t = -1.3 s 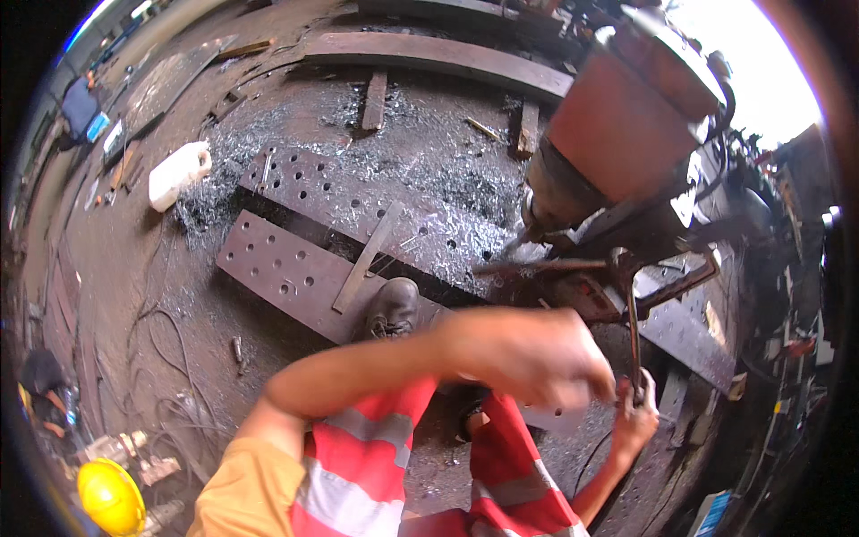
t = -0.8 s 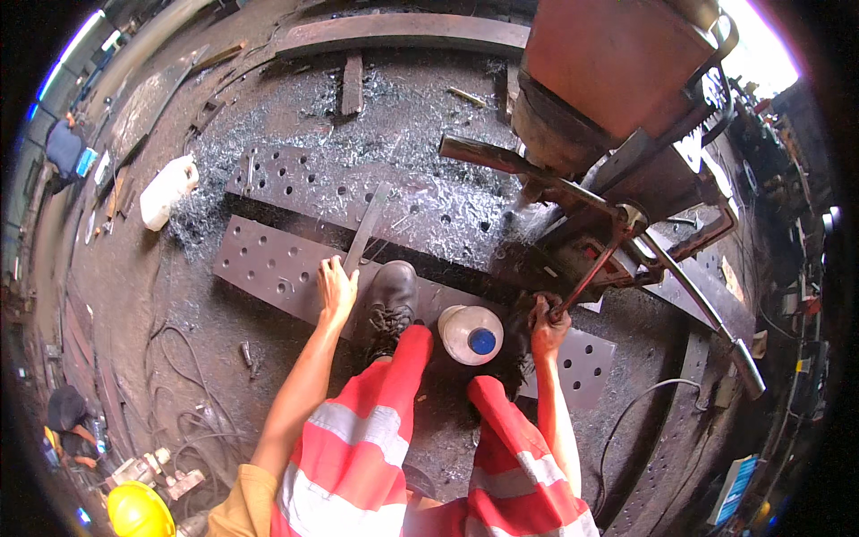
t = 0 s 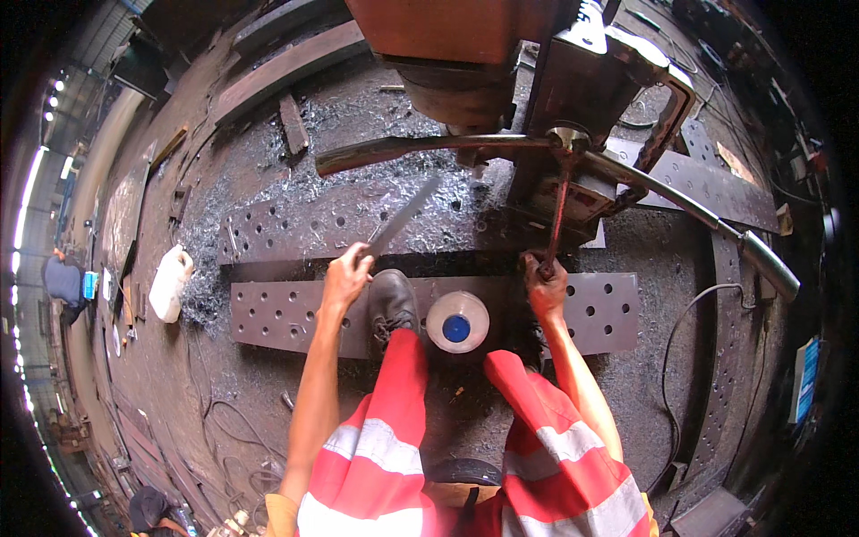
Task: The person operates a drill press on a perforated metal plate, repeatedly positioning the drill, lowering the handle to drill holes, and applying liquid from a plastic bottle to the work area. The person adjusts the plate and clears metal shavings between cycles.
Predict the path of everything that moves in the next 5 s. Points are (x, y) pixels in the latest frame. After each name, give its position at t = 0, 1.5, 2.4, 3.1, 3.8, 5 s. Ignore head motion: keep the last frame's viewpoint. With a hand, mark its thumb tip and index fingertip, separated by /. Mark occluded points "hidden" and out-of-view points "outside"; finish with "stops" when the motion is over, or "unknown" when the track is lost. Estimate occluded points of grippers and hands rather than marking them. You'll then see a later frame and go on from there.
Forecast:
flat metal strip: (399, 220) (418, 204) (364, 214) (352, 236) (337, 275) (337, 275)
white plastic bottle with blue cap: (458, 322) (458, 322) (458, 322) (458, 322) (458, 317) (465, 295)
left hand: (371, 258)/(367, 248) (397, 223)/(394, 218) (354, 243)/(349, 239) (341, 271)/(336, 262) (455, 310)/(450, 269) (468, 260)/(473, 283)
right hand: (528, 257)/(528, 258) (526, 258)/(526, 257) (536, 261)/(537, 259) (545, 261)/(544, 261) stops

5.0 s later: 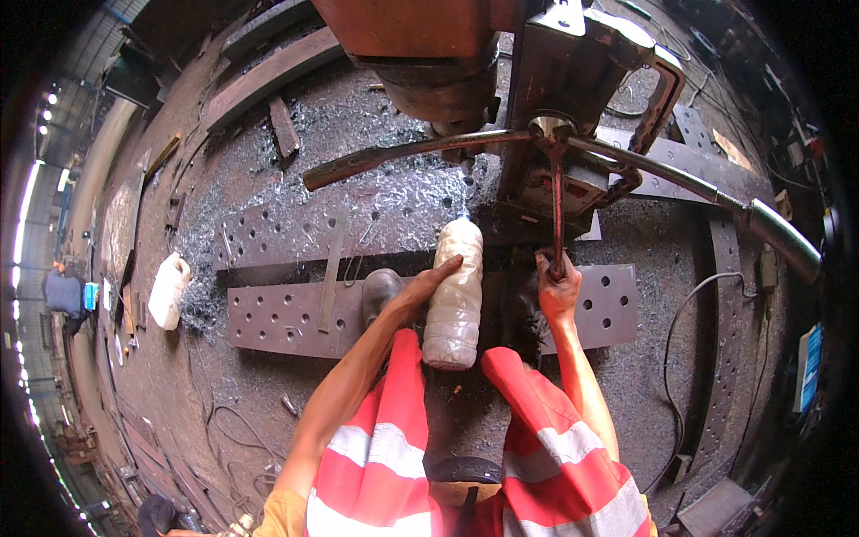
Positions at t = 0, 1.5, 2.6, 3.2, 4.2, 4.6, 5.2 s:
white plastic bottle with blue cap: (455, 293) (454, 294) (455, 295) (420, 251) (370, 200) (356, 216) (303, 290)
three-spoke drill press feed handle: (553, 136) (557, 134) (557, 135) (555, 134) (548, 132) (517, 125) (457, 122)
left hand: (460, 257)/(467, 279) (461, 256)/(473, 277) (460, 257)/(470, 278) (428, 239)/(408, 241) (393, 209)/(361, 190) (378, 221)/(344, 210) (319, 296)/(292, 288)

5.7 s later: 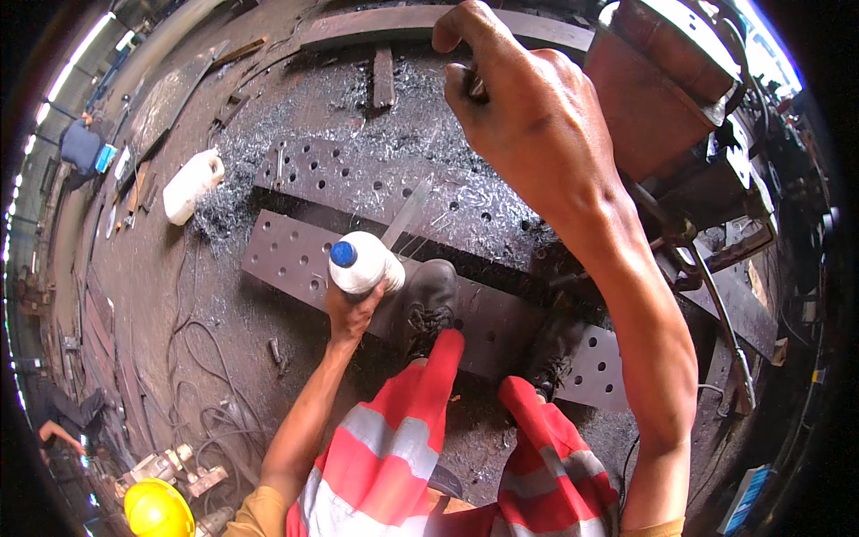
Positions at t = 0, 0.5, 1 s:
left hand: (380, 283)/(361, 262) (336, 169)/(358, 167) (463, 125)/(464, 92)
right hand: (482, 82)/(466, 36) (447, 113)/(450, 64) (501, 163)/(485, 79)

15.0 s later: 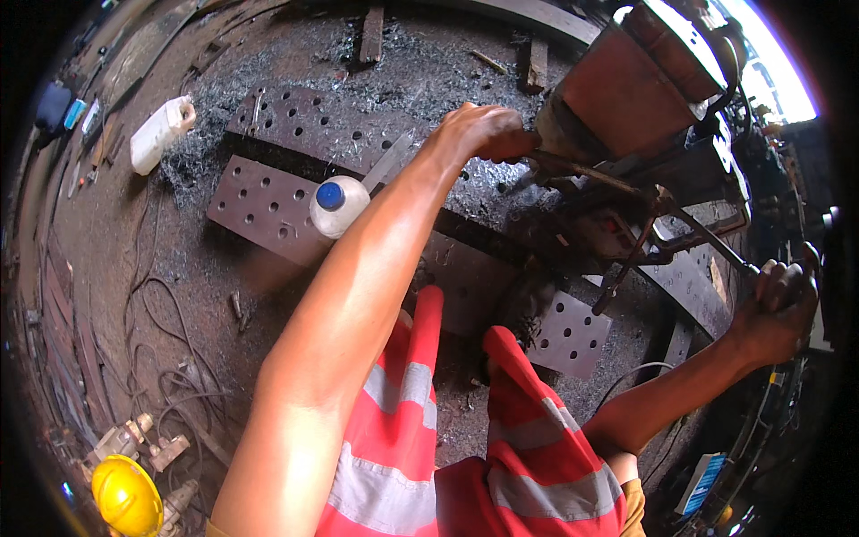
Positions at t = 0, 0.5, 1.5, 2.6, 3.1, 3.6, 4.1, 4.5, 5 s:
three-spoke drill press feed handle: (658, 199) (664, 200) (663, 200) (661, 198) (662, 199) (659, 198) (661, 198) (672, 211) (637, 202)
left hand: (534, 137)/(501, 150) (526, 142)/(497, 152) (528, 143)/(499, 159) (526, 143)/(497, 155) (530, 144)/(497, 159) (522, 148)/(497, 161) (531, 126)/(498, 128) (750, 68)/(784, 126) (663, 384)/(652, 369)
right hand: (797, 268)/(803, 246) (804, 277)/(799, 240) (800, 278)/(799, 245) (811, 279)/(804, 239) (791, 264)/(802, 239) (799, 260)/(804, 231) (764, 295)/(776, 288) (670, 333)/(670, 322) (634, 354)/(633, 347)

